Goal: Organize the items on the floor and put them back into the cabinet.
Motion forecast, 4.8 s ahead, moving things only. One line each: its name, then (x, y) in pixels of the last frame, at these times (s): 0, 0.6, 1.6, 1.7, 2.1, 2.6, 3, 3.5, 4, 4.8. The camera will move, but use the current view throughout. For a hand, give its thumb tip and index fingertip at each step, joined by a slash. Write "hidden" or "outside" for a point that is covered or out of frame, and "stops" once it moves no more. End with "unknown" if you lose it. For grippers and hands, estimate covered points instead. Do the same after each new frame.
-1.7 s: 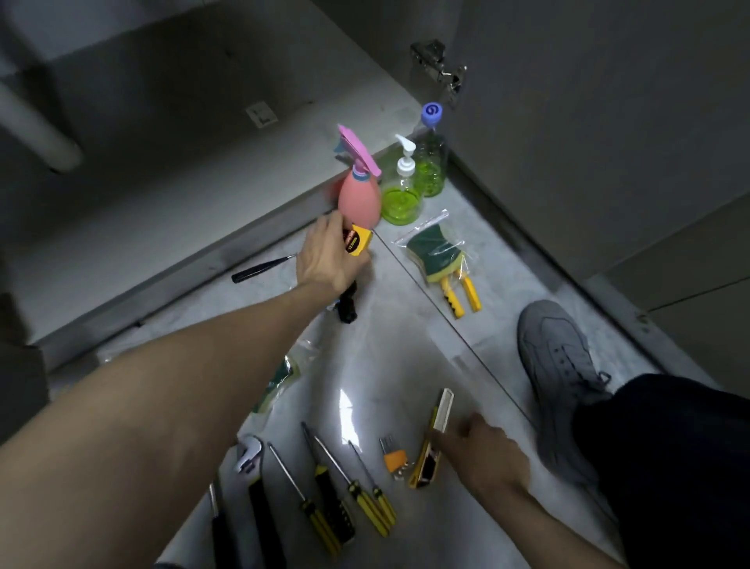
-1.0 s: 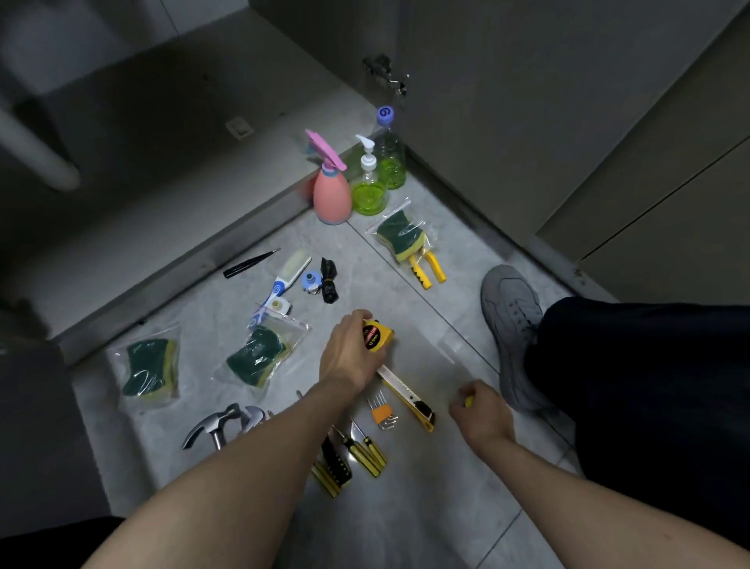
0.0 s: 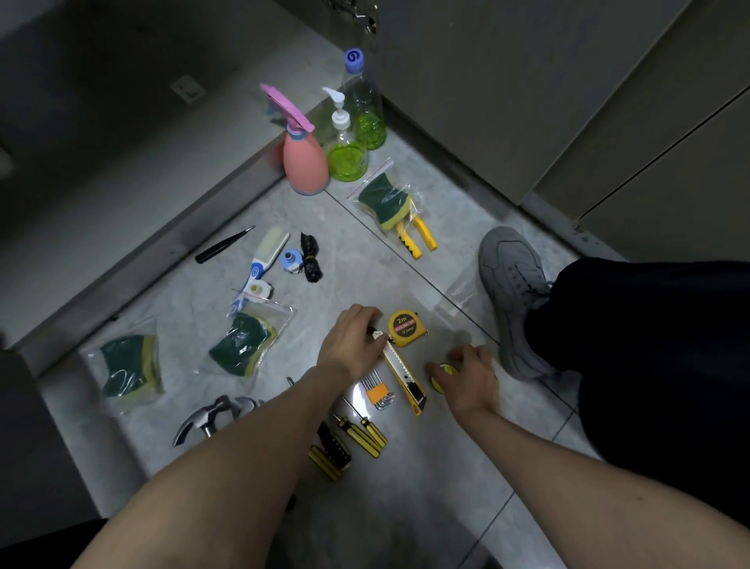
black tester pen: (223, 245) (231, 235) (372, 310) (379, 318) (438, 340) (444, 349) stops
bagged green and yellow sponge: (243, 344) (243, 344) (243, 344) (243, 344) (243, 344) (245, 335) (247, 327) (182, 308) (198, 322) (198, 322)
bagged green and yellow sponge: (386, 201) (386, 201) (386, 201) (386, 201) (386, 201) (386, 201) (386, 201) (358, 195) (182, 268) (174, 301)
left hand: (386, 332)/(380, 314) (233, 261)/(228, 239) (363, 317)/(363, 311) (364, 321)/(362, 312) (291, 363)/(282, 375) (243, 359)/(222, 334) (258, 341)/(230, 331) (200, 303)/(170, 326) (147, 354)/(110, 352) (122, 294)/(126, 303)
right hand: (430, 365)/(449, 360) (335, 276)/(331, 269) (391, 317)/(388, 318) (417, 320)/(420, 334) (457, 363)/(467, 354) (374, 281)/(382, 288) (325, 223)/(330, 208) (359, 217)/(374, 185) (178, 285)/(194, 252) (216, 262)/(218, 269)

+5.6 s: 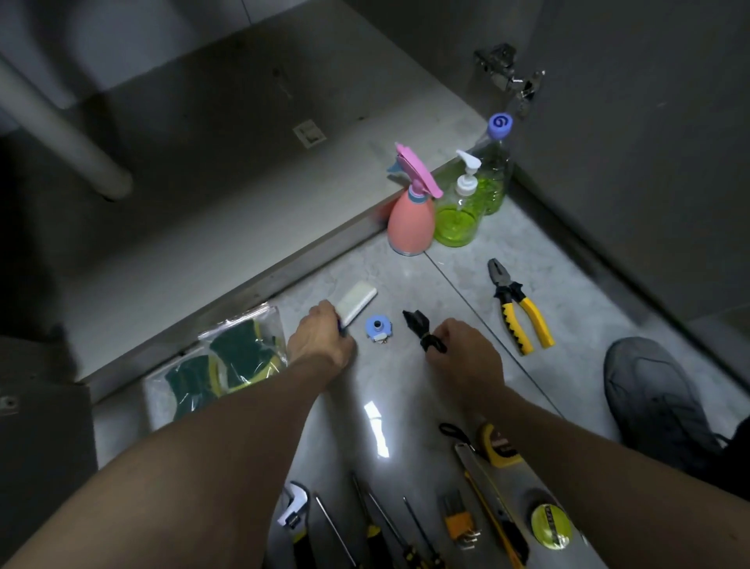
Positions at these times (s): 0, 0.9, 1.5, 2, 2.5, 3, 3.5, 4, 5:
blue and white scrub brush: (348, 312) (403, 276) (429, 374) (396, 404) (396, 404) (396, 404) (396, 404) (396, 404) (338, 325)
bundled black cable: (424, 332) (447, 328) (447, 328) (423, 324) (425, 316) (422, 331) (433, 345) (433, 345) (431, 291)
white round fitting: (338, 357) (338, 357) (338, 357) (347, 354) (355, 350) stops
left hand: (344, 334)/(334, 322) (404, 285)/(399, 289) (427, 384)/(422, 396) (387, 360)/(380, 358) (362, 356)/(350, 339) (354, 359)/(342, 337) (346, 339)/(338, 333) (360, 369)/(364, 350) (346, 342)/(333, 352)
right hand: (435, 346)/(440, 345) (508, 319)/(542, 307) (478, 314)/(480, 310) (426, 337)/(436, 315) (380, 335)/(362, 319) (411, 349)/(418, 324) (450, 323)/(456, 322) (488, 348)/(497, 350) (435, 311)/(444, 313)

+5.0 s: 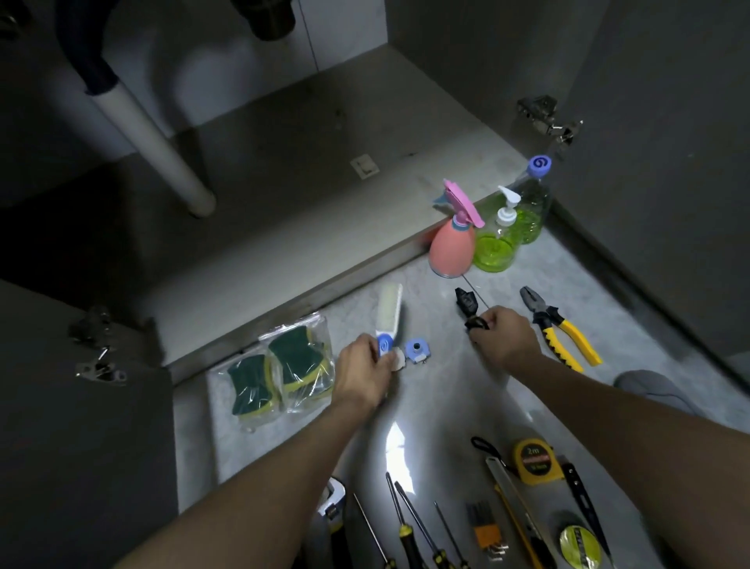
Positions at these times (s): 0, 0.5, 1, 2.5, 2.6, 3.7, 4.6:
blue and white scrub brush: (386, 334) (356, 343) stops
bundled black cable: (471, 310) (413, 299) (381, 316) (386, 320) stops
yellow-handled pliers: (555, 327) (555, 327) (555, 327) (539, 331) (534, 340) (396, 558) outside
claw hammer: (298, 508) (298, 508) (298, 508) (298, 508) (298, 508) (298, 508) (291, 550)
adjustable wrench: (336, 524) (336, 524) (336, 524) (336, 524) (336, 524) (338, 543) outside
yellow and black screwdriver: (375, 536) (375, 536) (375, 536) (375, 536) (375, 536) (384, 568) hidden
left hand: (392, 350)/(380, 358) (360, 358)/(357, 360) (365, 356)/(354, 354) (414, 390)/(413, 372) (390, 421)/(391, 407) outside (301, 565)/outside
right hand: (474, 329)/(483, 331) (415, 317)/(426, 318) (383, 318)/(396, 317) (518, 340)/(533, 348) (510, 346)/(527, 360) outside/(420, 558) outside

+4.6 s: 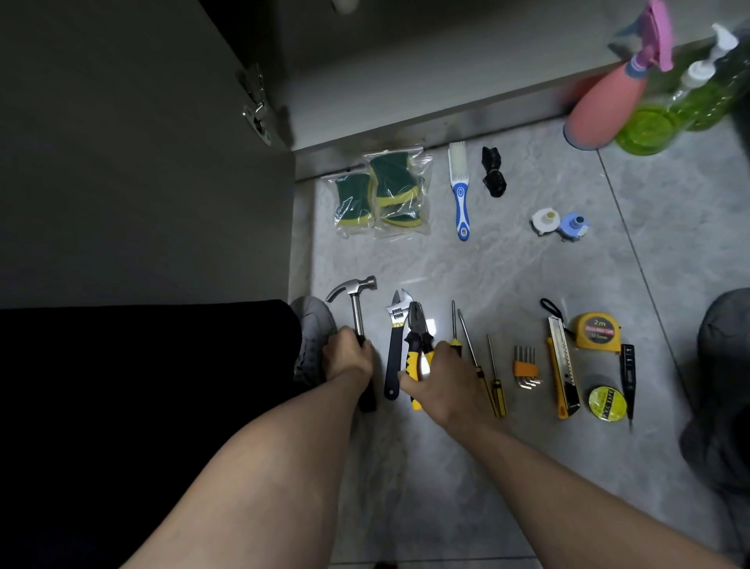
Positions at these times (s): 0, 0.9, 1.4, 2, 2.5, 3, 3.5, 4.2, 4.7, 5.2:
yellow-handled pliers: (420, 350) (420, 350) (422, 351) (420, 328) stops
claw hammer: (359, 328) (358, 311) stops
adjustable wrench: (396, 344) (396, 339) (398, 348) (398, 320) stops
pink spray bottle: (611, 96) (611, 96) (611, 96) (611, 96) (615, 96) (630, 78) outside outside outside outside
pump bottle of green soap: (659, 117) (659, 117) (659, 117) (659, 117) (659, 117) (664, 108) (665, 82) outside outside outside
left hand: (365, 338)/(355, 340) (402, 342)/(392, 348) (398, 342)/(390, 341) (551, 107)/(531, 128) (703, 31)/(637, 59) outside/(677, 8) outside outside outside outside
right hand: (398, 370)/(431, 364) (406, 369)/(436, 352) (434, 353)/(440, 347) (724, 72)/(717, 81) outside (707, 62)/(704, 50) (711, 25)/(732, 17) outside outside outside

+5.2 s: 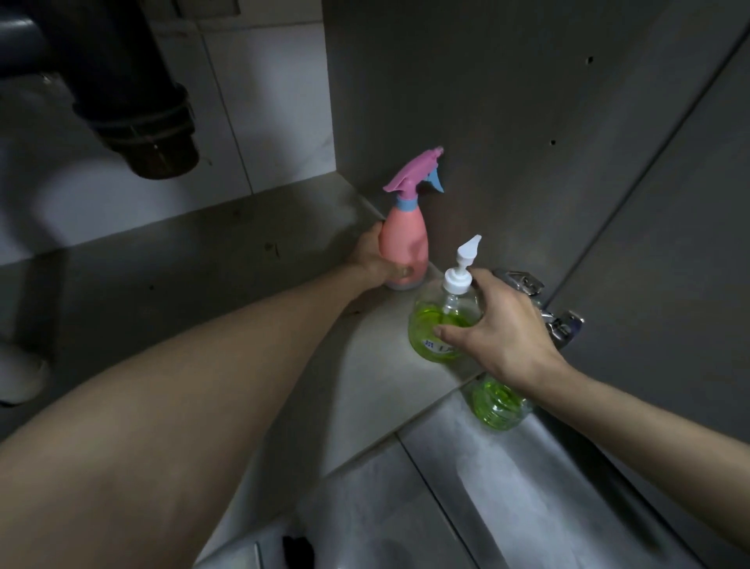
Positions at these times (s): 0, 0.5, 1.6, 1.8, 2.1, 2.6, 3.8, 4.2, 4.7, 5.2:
bagged green and yellow sponge: outside outside outside outside outside outside outside (112, 530) (299, 374) (303, 368)
bagged green and yellow sponge: outside outside outside outside outside outside outside outside (380, 381) (368, 356)
pump bottle of green soap: (444, 319) (442, 286) stops
clear bottle with blue cap: (502, 399) (502, 399) (492, 310) (487, 313) (487, 302) stops
left hand: (412, 276)/(390, 231) (391, 289)/(376, 250) (316, 563)/(327, 529) outside/(287, 558) outside outside outside outside (303, 380)/(271, 375) (291, 354)/(283, 356)
right hand: (436, 328)/(454, 278) (428, 292)/(462, 255) (527, 267)/(530, 259) (516, 272)/(522, 223) (358, 502)/(344, 494) outside outside (268, 562)/(310, 474) (385, 377)/(419, 338) (378, 351)/(398, 337)

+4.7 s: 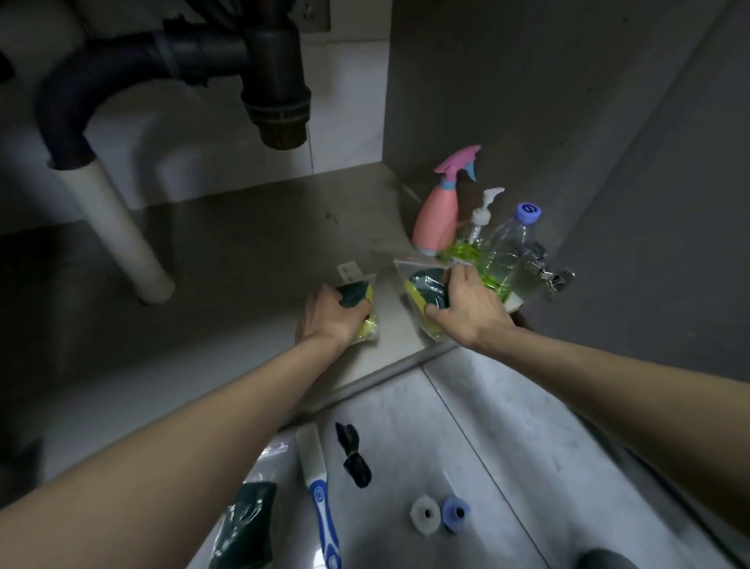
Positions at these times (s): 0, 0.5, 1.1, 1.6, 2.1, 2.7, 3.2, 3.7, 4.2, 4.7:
bagged green and yellow sponge: (356, 305) (357, 303) (345, 305) (351, 297) (429, 270) (434, 281) stops
bagged green and yellow sponge: (246, 524) (246, 524) (255, 527) (268, 495) (315, 328) (354, 335) (390, 256) (417, 264) (439, 264) (439, 264)
bagged green and yellow sponge: (429, 293) (421, 279) (430, 298) stops
blue and white scrub brush: (319, 493) (319, 493) (319, 493) (319, 493) (319, 493) (319, 493) (319, 493) (320, 495) (317, 493) (345, 475)
bundled black cable: (353, 455) (353, 455) (353, 455) (353, 455) (353, 455) (353, 455) (353, 455) (353, 455) (351, 454) (387, 432)
left hand: (366, 301)/(340, 298) (354, 286)/(345, 290) (274, 468)/(264, 475) (293, 505)/(262, 501) (344, 329)/(319, 328) (301, 312)/(301, 326) (321, 451)/(319, 455) (326, 476)/(290, 494) (329, 498)/(298, 517) (351, 488)/(332, 495)
right hand: (427, 303)/(452, 280) (420, 289)/(433, 284) (341, 333)/(350, 298) (351, 328)/(354, 293) (424, 290)/(436, 271) (346, 334)/(373, 309) (393, 286)/(406, 247) (411, 281)/(403, 263) (348, 453)/(370, 445) (396, 451)/(403, 442)

